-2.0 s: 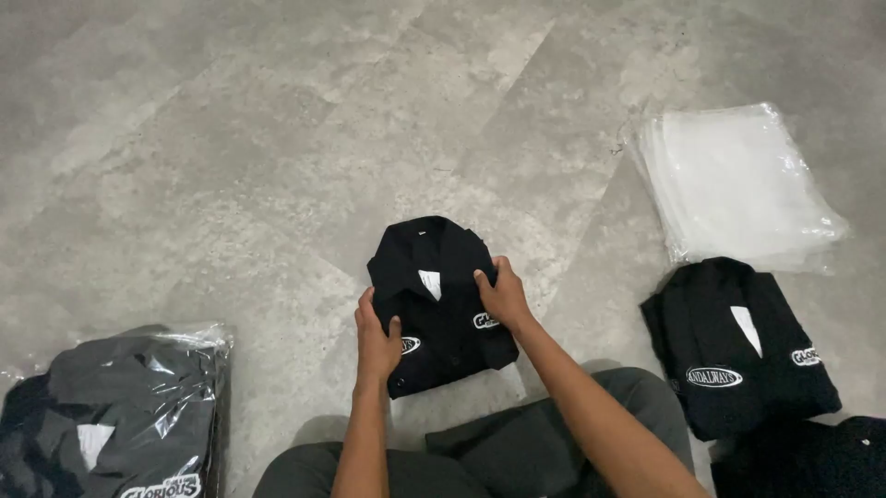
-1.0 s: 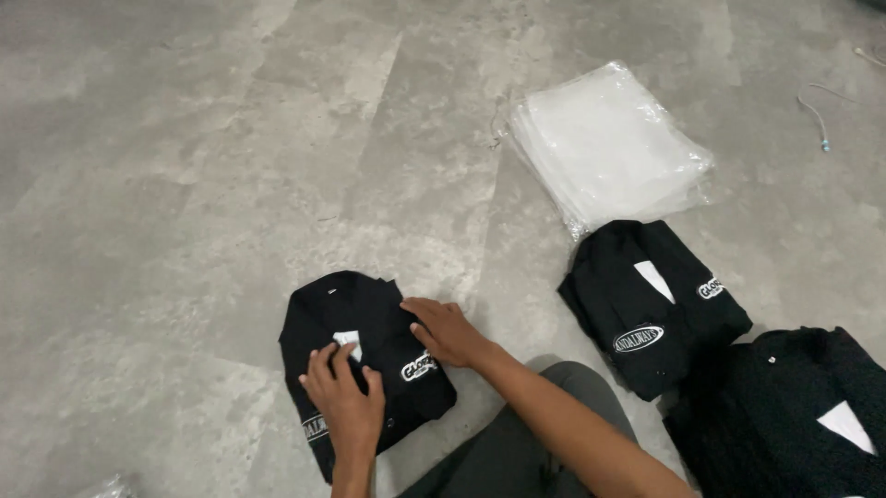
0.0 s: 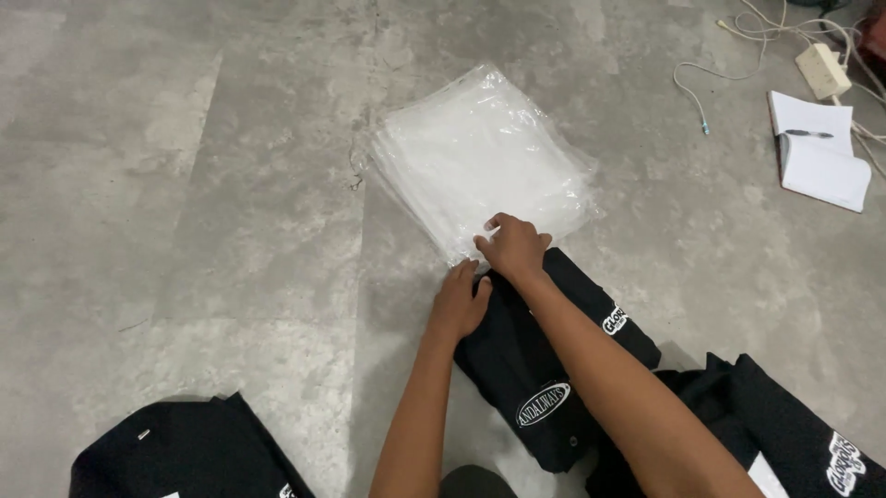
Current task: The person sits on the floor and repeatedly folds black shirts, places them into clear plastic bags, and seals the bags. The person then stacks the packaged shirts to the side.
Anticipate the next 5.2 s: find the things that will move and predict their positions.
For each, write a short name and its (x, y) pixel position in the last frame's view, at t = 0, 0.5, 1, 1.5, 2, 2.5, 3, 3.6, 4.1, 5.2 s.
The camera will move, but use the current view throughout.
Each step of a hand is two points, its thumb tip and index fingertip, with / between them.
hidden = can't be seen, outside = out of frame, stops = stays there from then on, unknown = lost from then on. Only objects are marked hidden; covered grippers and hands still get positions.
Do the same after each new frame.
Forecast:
folded black shirt: (187, 457) (187, 457) (187, 457) (187, 457) (187, 457) (187, 457) (231, 485) outside (193, 408) (271, 426)
clear plastic bag: (482, 169) (468, 186) (296, 323) outside outside outside outside outside outside outside
left hand: (490, 274)/(477, 263) (442, 282)/(427, 262) (198, 401)/(219, 383) outside outside outside outside outside outside outside
right hand: (478, 242)/(489, 233) (391, 258)/(399, 251) (372, 297)/(384, 272) (325, 425)/(334, 413) outside/(244, 480) outside (247, 441)/(274, 408) outside/(261, 447) (230, 427)/(238, 408) (268, 435)/(297, 379)

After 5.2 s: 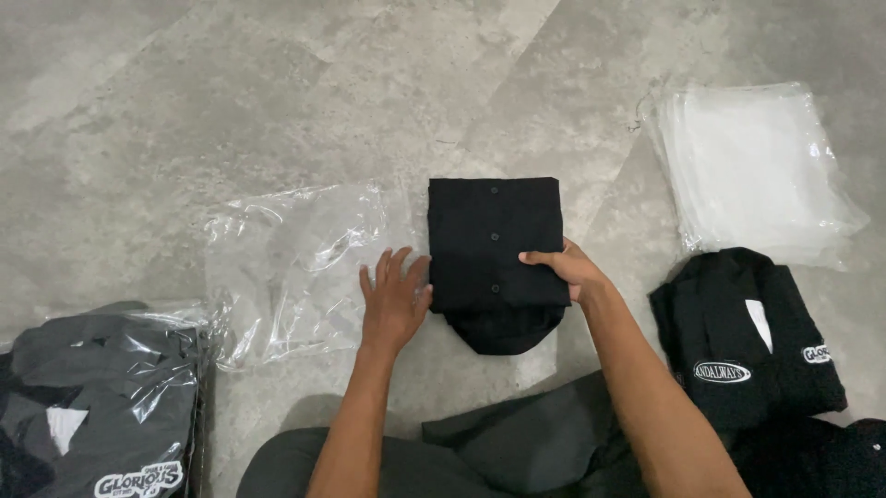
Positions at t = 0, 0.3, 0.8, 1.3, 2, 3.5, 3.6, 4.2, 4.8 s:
folded black shirt: (496, 260) (495, 258) (473, 255) (477, 259) (485, 262) (501, 287) (497, 286) (475, 304) (466, 287)
clear plastic bag: (312, 273) (312, 273) (312, 273) (305, 273) (307, 270) (344, 227) (342, 228) (339, 221) (317, 218)
left hand: (427, 286)/(425, 260) (454, 305)/(460, 274) (453, 307)/(458, 278) (392, 283)/(378, 268) (400, 293)/(387, 274) (414, 304)/(422, 284) (410, 301)/(417, 271) (392, 283)/(391, 282) (387, 259)/(385, 256)
right hand: (516, 258)/(532, 239) (514, 256)/(527, 223) (433, 254)/(480, 208) (463, 296)/(476, 213) (488, 295)/(475, 220) (525, 300)/(498, 282) (522, 285)/(506, 277) (464, 326)/(470, 250) (474, 319)/(484, 243)

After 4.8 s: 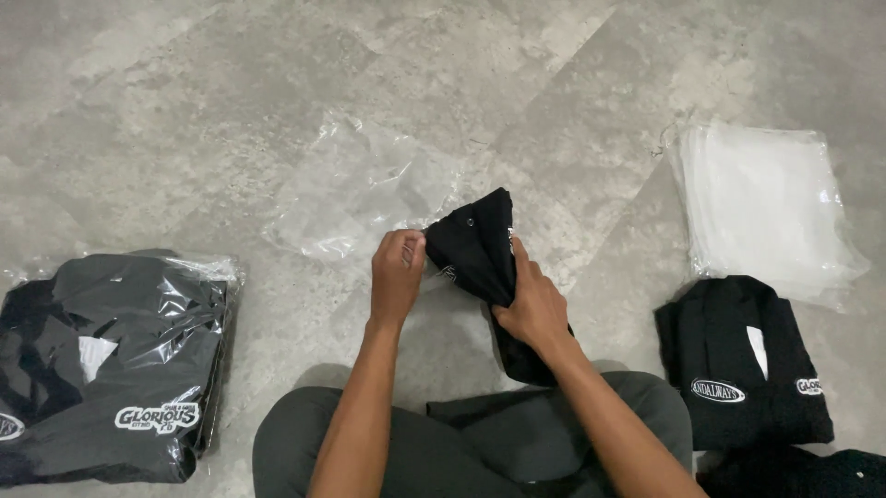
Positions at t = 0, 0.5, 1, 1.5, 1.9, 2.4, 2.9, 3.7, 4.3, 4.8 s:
folded black shirt: (494, 277) (482, 294) (469, 304) (476, 307) (465, 274) (452, 272) (450, 278) (487, 282) (460, 246) (443, 225)
clear plastic bag: (363, 194) (372, 192) (369, 183) (366, 187) (353, 171) (347, 194) (344, 198) (427, 205) (411, 195) (409, 193)
left hand: (423, 241)/(420, 238) (446, 247)/(445, 245) (430, 245)/(430, 243) (423, 240)/(423, 239) (403, 242)/(402, 239) (415, 277)/(362, 288) (409, 298)/(390, 286) (429, 299)/(414, 281) (436, 309)/(424, 284) (437, 305)/(427, 277)
right hand: (499, 308)/(516, 238) (467, 315)/(479, 252) (452, 323)/(458, 261) (465, 326)/(457, 283) (449, 289)/(467, 229) (450, 283)/(461, 229) (434, 290)/(456, 230) (469, 277)/(494, 249) (442, 243)/(463, 214) (440, 241)/(453, 204)

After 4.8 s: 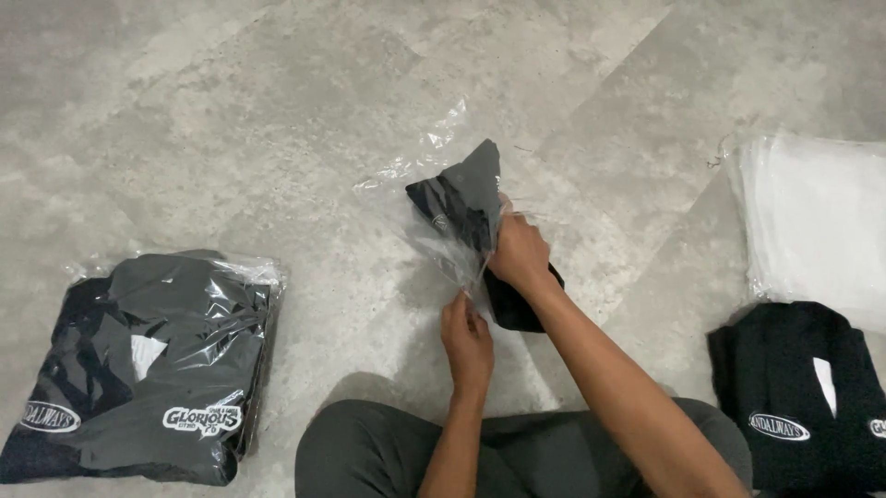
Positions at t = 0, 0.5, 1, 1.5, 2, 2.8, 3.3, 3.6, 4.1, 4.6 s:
folded black shirt: (485, 235) (459, 232) (431, 214) (429, 205) (420, 200) (427, 196) (460, 221) (465, 233) stops
clear plastic bag: (450, 201) (437, 207) (432, 212) (430, 208) (425, 207) (433, 206) (465, 238) (469, 249) (472, 242) (469, 241)
left hand: (473, 316)/(464, 287) (466, 303)/(445, 298) (468, 312)/(458, 298) (468, 303)/(458, 294) (461, 310)/(454, 307) (450, 320)/(436, 309) (410, 340)/(405, 326) (419, 358)/(397, 338) (470, 317)/(468, 288) (464, 312)/(466, 312)
right hand: (481, 252)/(496, 214) (457, 239)/(467, 207) (435, 223)/(442, 165) (440, 195)/(460, 151) (424, 281)/(418, 202) (546, 213)/(562, 211) (568, 296)/(569, 306) (586, 312)/(587, 302) (518, 312)/(515, 282) (513, 309)/(517, 310)

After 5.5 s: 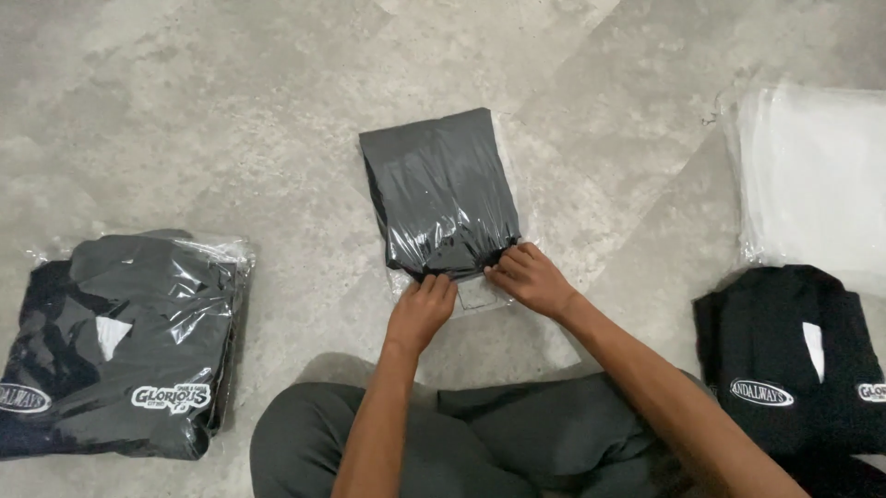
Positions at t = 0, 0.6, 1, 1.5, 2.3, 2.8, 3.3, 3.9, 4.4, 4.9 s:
clear plastic bag: (443, 205) (447, 198) (448, 195) (447, 197) (443, 189) (442, 184) stops
left hand: (436, 288)/(443, 297) (420, 295)/(433, 279) (397, 325)/(431, 278) (383, 296)/(424, 278) (387, 292)/(381, 289) (384, 274)/(382, 277) (381, 247)/(387, 255) (380, 257)/(380, 256) (381, 254)/(362, 258) (378, 246)/(365, 250)
right hand: (491, 268)/(495, 276) (494, 286)/(481, 272) (548, 301)/(491, 276) (539, 288)/(517, 286) (529, 289)/(535, 283) (509, 266)/(506, 270) (512, 236)/(504, 239) (526, 244)/(526, 236) (522, 243)/(541, 234) (531, 227)/(542, 223)

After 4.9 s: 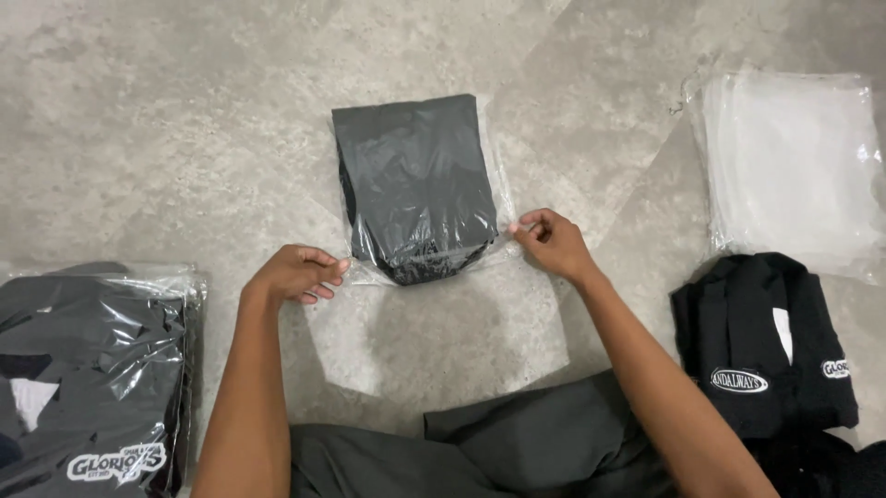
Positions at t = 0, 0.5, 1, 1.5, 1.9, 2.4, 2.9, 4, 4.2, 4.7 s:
folded black shirt: (417, 188) (411, 186) (412, 186) (414, 187) (414, 189) (417, 189) (424, 198) (471, 261) stops
clear plastic bag: (421, 191) (414, 187) (415, 187) (417, 188) (417, 190) (420, 190) (427, 201) (471, 258) stops
left hand: (349, 265)/(335, 268) (438, 259)/(433, 208) (432, 249)/(429, 199) (433, 249)/(428, 198) (433, 248)/(427, 197) (461, 276)/(462, 251) (475, 288)/(482, 282) (449, 263)/(439, 220) (453, 267)/(447, 227) (454, 266)/(446, 227)
right hand: (510, 232)/(521, 226) (436, 255)/(427, 193) (435, 251)/(424, 196) (436, 250)/(424, 194) (434, 248)/(421, 192) (474, 164)/(514, 149) (470, 200)/(481, 183) (510, 258)/(511, 221) (472, 273)/(482, 230) (470, 271)/(480, 229)

